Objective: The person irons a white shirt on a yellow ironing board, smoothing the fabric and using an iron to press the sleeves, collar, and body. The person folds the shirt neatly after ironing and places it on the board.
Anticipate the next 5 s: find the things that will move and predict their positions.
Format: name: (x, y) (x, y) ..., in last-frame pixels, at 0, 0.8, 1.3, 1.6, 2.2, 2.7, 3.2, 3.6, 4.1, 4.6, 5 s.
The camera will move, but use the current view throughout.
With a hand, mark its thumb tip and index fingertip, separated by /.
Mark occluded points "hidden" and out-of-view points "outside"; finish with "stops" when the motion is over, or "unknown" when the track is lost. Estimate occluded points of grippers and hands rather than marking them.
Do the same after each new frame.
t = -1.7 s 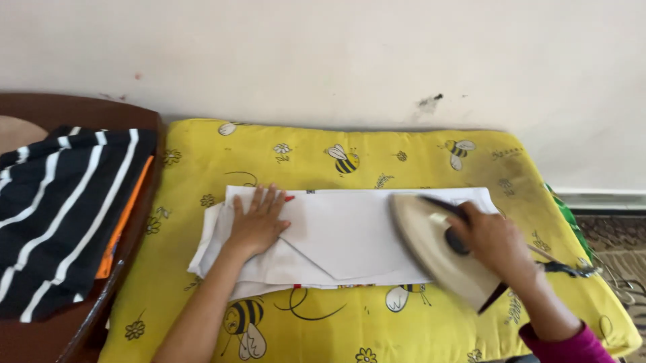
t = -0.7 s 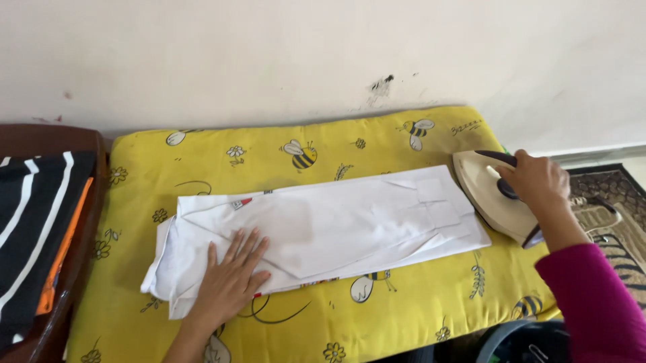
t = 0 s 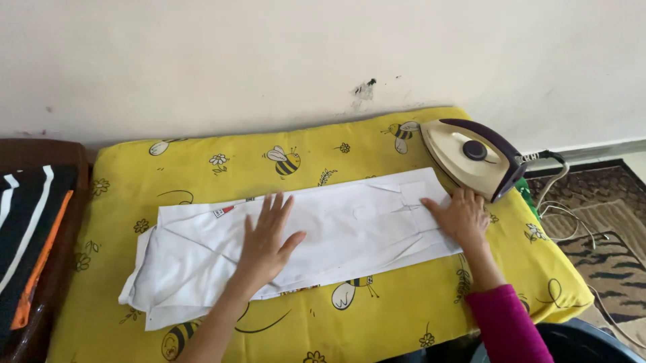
white collared shirt: (301, 240) (280, 238) (247, 246) (242, 247) (220, 253) (220, 253) (228, 250) (284, 250) (307, 250) stops
left hand: (305, 235)/(295, 198) (226, 196)/(236, 180) (183, 248)/(157, 222) (167, 259)/(141, 223) (206, 235)/(189, 206) (286, 268)/(270, 234) (311, 284)/(317, 273) (368, 289)/(370, 283) (297, 242)/(279, 215) (296, 238)/(270, 217) (304, 243)/(283, 217)
right hand: (426, 195)/(463, 188) (309, 181)/(312, 163) (270, 183)/(268, 175) (298, 192)/(300, 189) (310, 288)/(307, 254) (318, 204)/(311, 207) (289, 197)/(308, 195) (334, 195)/(339, 187) (336, 224)/(353, 195) (337, 223)/(358, 194) (394, 176)/(408, 147)

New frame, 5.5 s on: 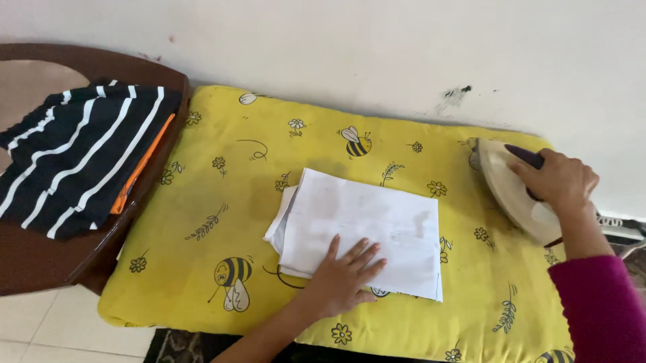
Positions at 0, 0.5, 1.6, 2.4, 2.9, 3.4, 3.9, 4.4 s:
white collared shirt: (360, 232) (360, 232) (360, 232) (360, 232) (360, 232) (360, 232) (353, 232) (412, 212)
cream and purple iron: (525, 192) (376, 202) (424, 203) (393, 242) (420, 279) (538, 238) (562, 231) (562, 231)
left hand: (375, 300)/(385, 262) (352, 307)/(348, 260) (329, 295)/(327, 258) (278, 272)/(285, 263) (270, 265)/(283, 265) (320, 261)/(319, 258) (429, 212)/(429, 200) (385, 155)/(374, 151)
right hand: (520, 169)/(539, 169) (347, 196)/(379, 184) (400, 187)/(436, 184) (378, 234)/(411, 222) (406, 293)/(436, 279) (506, 225)/(539, 222) (437, 254)/(453, 261) (496, 208)/(504, 200)

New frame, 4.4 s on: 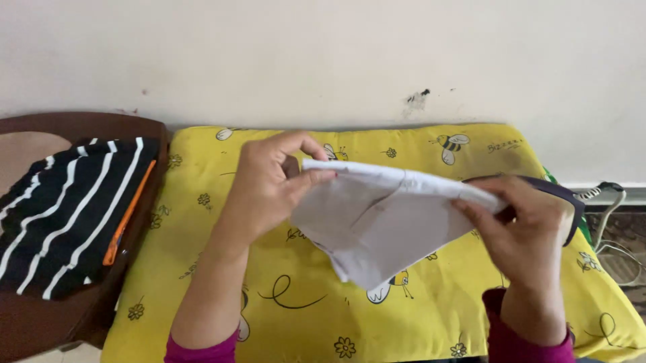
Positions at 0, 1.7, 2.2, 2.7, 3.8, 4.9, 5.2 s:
white collared shirt: (384, 217) (338, 202) (338, 202) (338, 202) (338, 202) (336, 213) (339, 216)
cream and purple iron: (550, 202) (550, 202) (550, 202) (550, 202) (390, 218) (454, 189) (454, 189)

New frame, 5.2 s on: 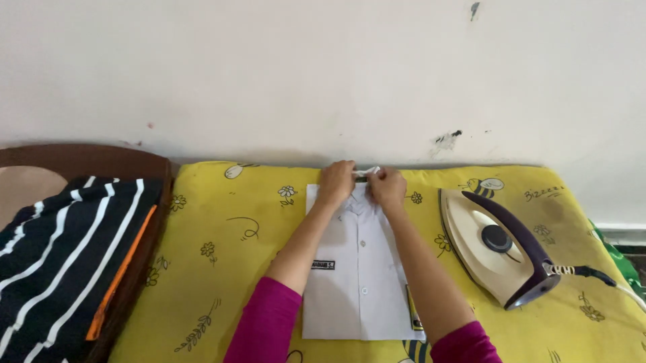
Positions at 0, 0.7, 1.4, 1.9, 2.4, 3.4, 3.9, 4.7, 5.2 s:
white collared shirt: (360, 262) (360, 260) (358, 260) (361, 262) (362, 262) (355, 296) stops
cream and purple iron: (494, 245) (494, 245) (494, 245) (494, 245) (494, 245) (494, 245) (494, 245) (493, 250) (415, 255)
left hand: (354, 176)/(355, 173) (350, 167)/(350, 170) (350, 203)/(357, 194) (380, 177)/(377, 171) (375, 172)/(372, 174) (288, 186)/(281, 174) (231, 212)/(226, 210) (299, 319)/(297, 311) (321, 332)/(314, 332)
right hand: (368, 177)/(375, 182) (384, 180)/(387, 179) (361, 209)/(357, 195) (386, 166)/(398, 164) (393, 176)/(397, 170) outside/(257, 355) outside (486, 239)/(502, 215) (410, 245)/(402, 215)

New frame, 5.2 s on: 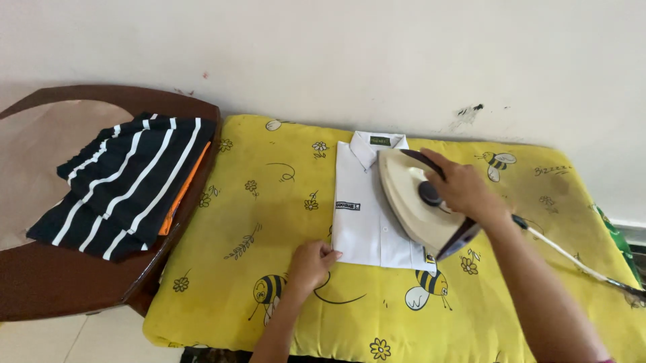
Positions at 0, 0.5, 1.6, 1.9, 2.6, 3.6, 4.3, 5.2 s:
cream and purple iron: (426, 202) (366, 182) (418, 232) (419, 224) (434, 205) (406, 205) (423, 244) (393, 256)
left hand: (340, 254)/(333, 256) (336, 255)/(328, 260) (390, 290)/(384, 259) (388, 290)/(382, 261) (387, 289)/(382, 258) (337, 255)/(322, 229) (336, 265)/(331, 264) (310, 251)/(306, 240)
right hand: (426, 177)/(421, 155) (355, 157)/(351, 138) (423, 207)/(415, 182) (424, 195)/(417, 170) (446, 178)/(433, 157) (380, 194)/(408, 188) (411, 243)/(428, 227) (368, 259)/(392, 246)

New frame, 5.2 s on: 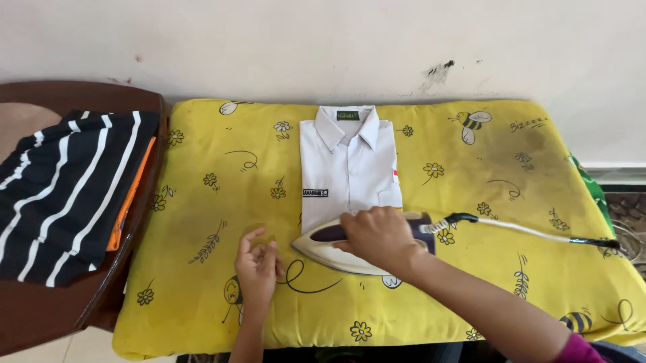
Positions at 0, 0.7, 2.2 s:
white collared shirt: (350, 179) (350, 179) (275, 266)
cream and purple iron: (361, 243) (497, 219) (456, 177)
left hand: (278, 245)/(273, 234) (301, 257)/(297, 243) (206, 324)/(174, 301)
right hand: (338, 247)/(363, 230) (481, 216)/(494, 199) (322, 225)/(322, 196)

